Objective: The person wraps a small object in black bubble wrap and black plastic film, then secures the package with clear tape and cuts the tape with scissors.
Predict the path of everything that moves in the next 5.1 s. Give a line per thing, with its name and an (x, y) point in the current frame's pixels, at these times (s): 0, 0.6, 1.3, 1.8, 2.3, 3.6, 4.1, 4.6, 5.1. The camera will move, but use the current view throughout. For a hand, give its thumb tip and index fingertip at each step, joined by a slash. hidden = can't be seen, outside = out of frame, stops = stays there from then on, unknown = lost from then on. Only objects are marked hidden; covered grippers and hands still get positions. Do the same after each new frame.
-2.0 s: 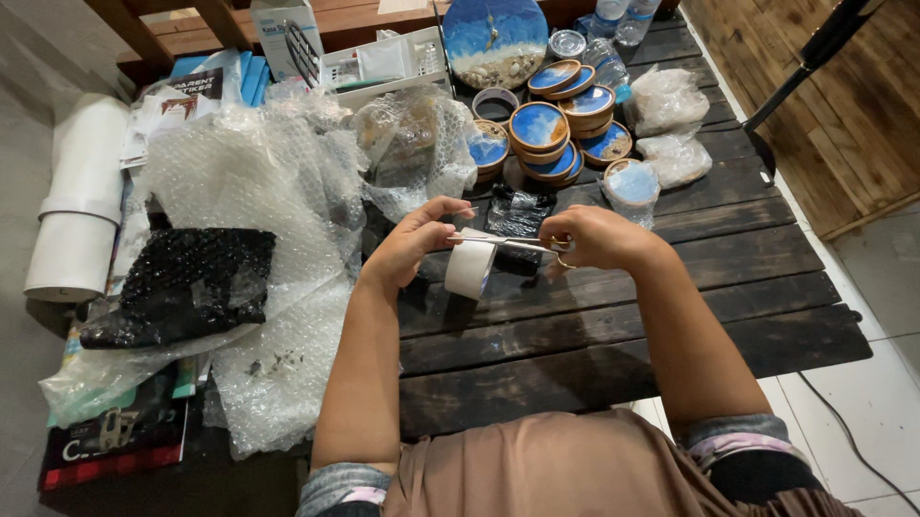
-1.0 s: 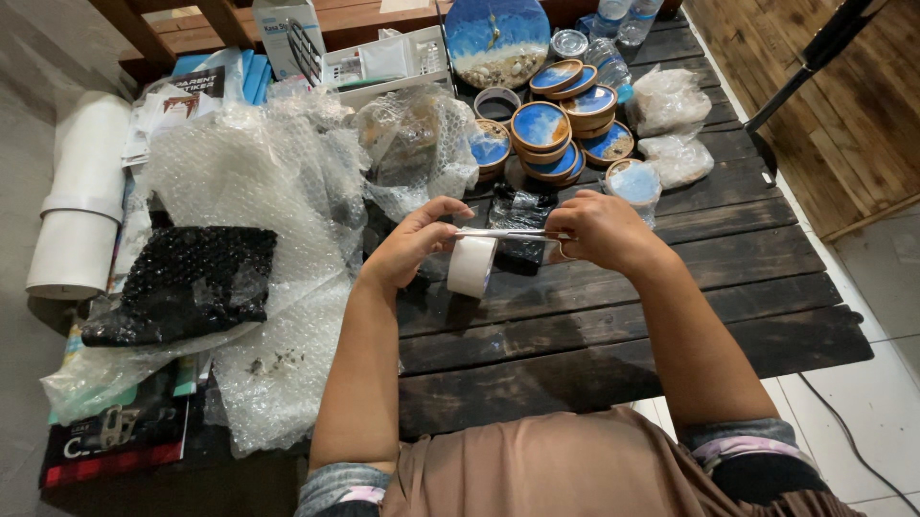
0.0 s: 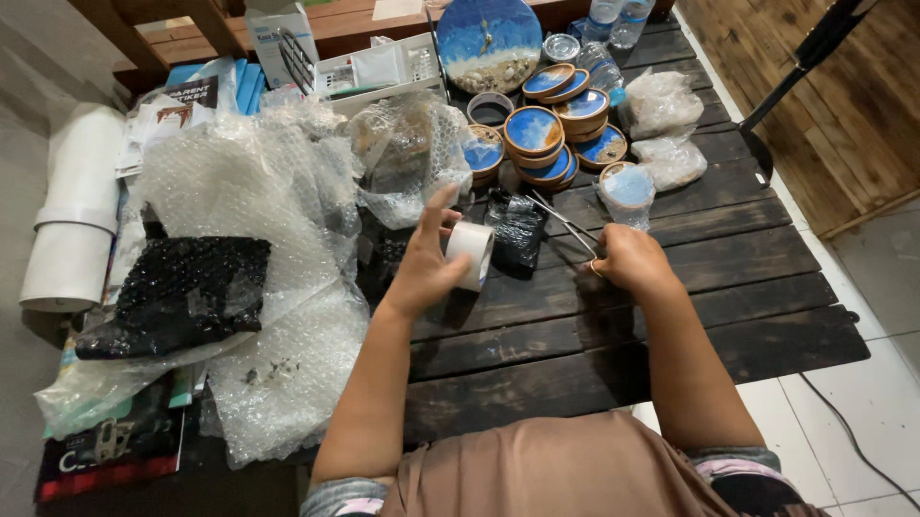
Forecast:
roll of clear tape: (470, 254) (462, 245) (429, 239) (406, 245) stops
metal scissors with gold handles: (574, 230) (591, 230) stops
piece of clear tape: hidden hidden hidden hidden (492, 206) (505, 177) (497, 186) (496, 188) (504, 178)
left hand: (462, 254)/(452, 187) (478, 256)/(440, 200) (441, 237)/(374, 199) (418, 248)/(349, 205) (499, 239)/(481, 196) (481, 250)/(494, 232) (474, 245)/(482, 232) (493, 248)/(470, 250) (478, 239)/(472, 235)
right hand: (593, 265)/(604, 246) (606, 271)/(631, 257) (602, 267)/(629, 252) (605, 269)/(625, 248) (489, 228)/(498, 193) (519, 232)/(515, 172) (516, 238)/(510, 177) (501, 248)/(505, 181) (506, 242)/(520, 168)

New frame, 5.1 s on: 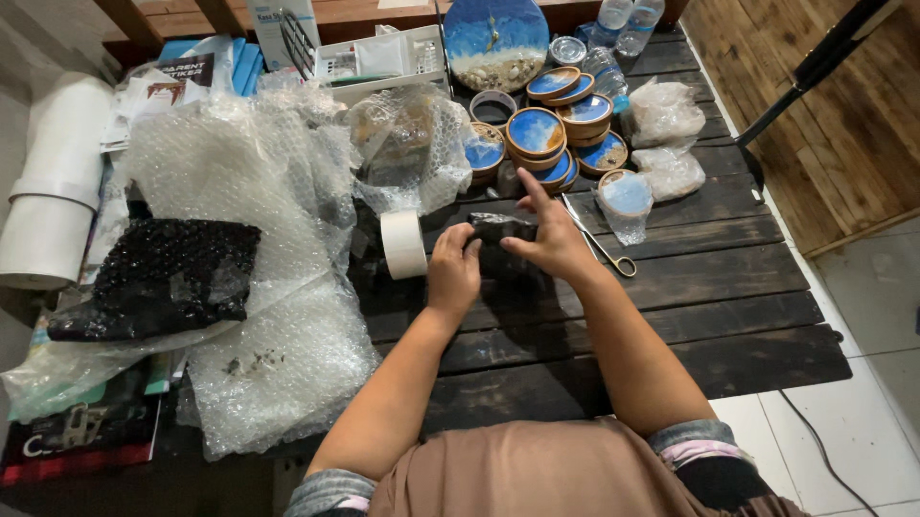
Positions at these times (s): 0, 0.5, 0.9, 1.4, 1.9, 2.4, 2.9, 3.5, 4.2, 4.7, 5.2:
small black wrapped package: (502, 238) (486, 232) (498, 239) (493, 243) (495, 249) (501, 259) (501, 258) (502, 257) (496, 255) (502, 248) (503, 248)
piece of clear tape: (507, 178) (507, 177) (506, 177) (499, 188) (499, 195) (499, 200) (508, 215) (509, 209) (497, 230) stops
left hand: (477, 239)/(472, 234) (488, 240)/(448, 206) (497, 247)/(488, 230) (491, 239)/(487, 230) (499, 247)/(492, 228) (502, 251)/(498, 236) (499, 249)/(499, 237) (498, 244)/(497, 232) (500, 246)/(487, 234) (498, 248)/(485, 218) (495, 256)/(493, 226)
right hand: (506, 244)/(525, 169) (506, 238)/(526, 165) (507, 239)/(518, 164) (499, 235)/(508, 174) (505, 238)/(504, 189) (510, 222)/(505, 191) (505, 240)/(504, 203) (509, 235)/(514, 186) (505, 233)/(514, 233) (496, 235)/(508, 238) (497, 237)/(509, 242)

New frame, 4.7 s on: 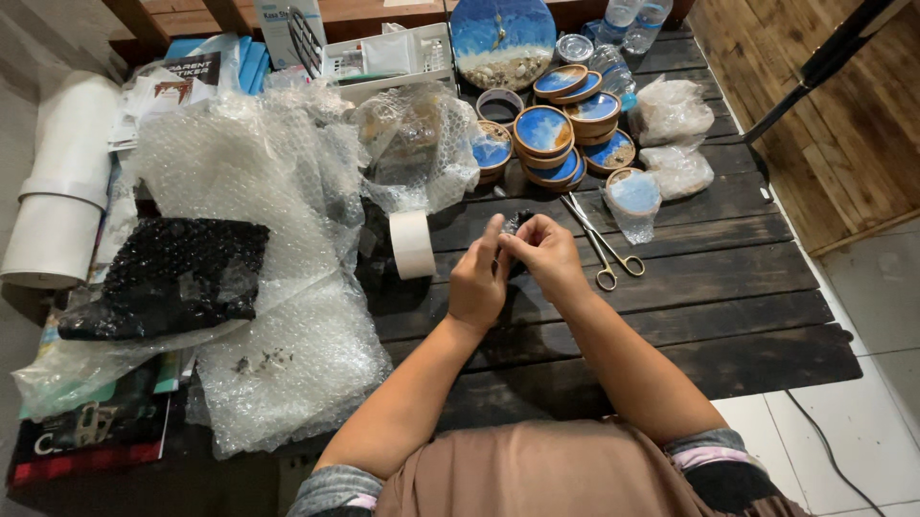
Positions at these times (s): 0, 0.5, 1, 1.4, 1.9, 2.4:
left hand: (505, 248)/(493, 218) (502, 256)/(500, 225) (503, 250)/(497, 223) (494, 241)/(490, 223) (507, 255)/(499, 225) (503, 249)/(503, 233)
right hand: (502, 235)/(515, 237) (503, 236)/(515, 241) (511, 234)/(515, 243) (509, 240)/(528, 259) (505, 232)/(510, 220) (519, 224)/(507, 209)

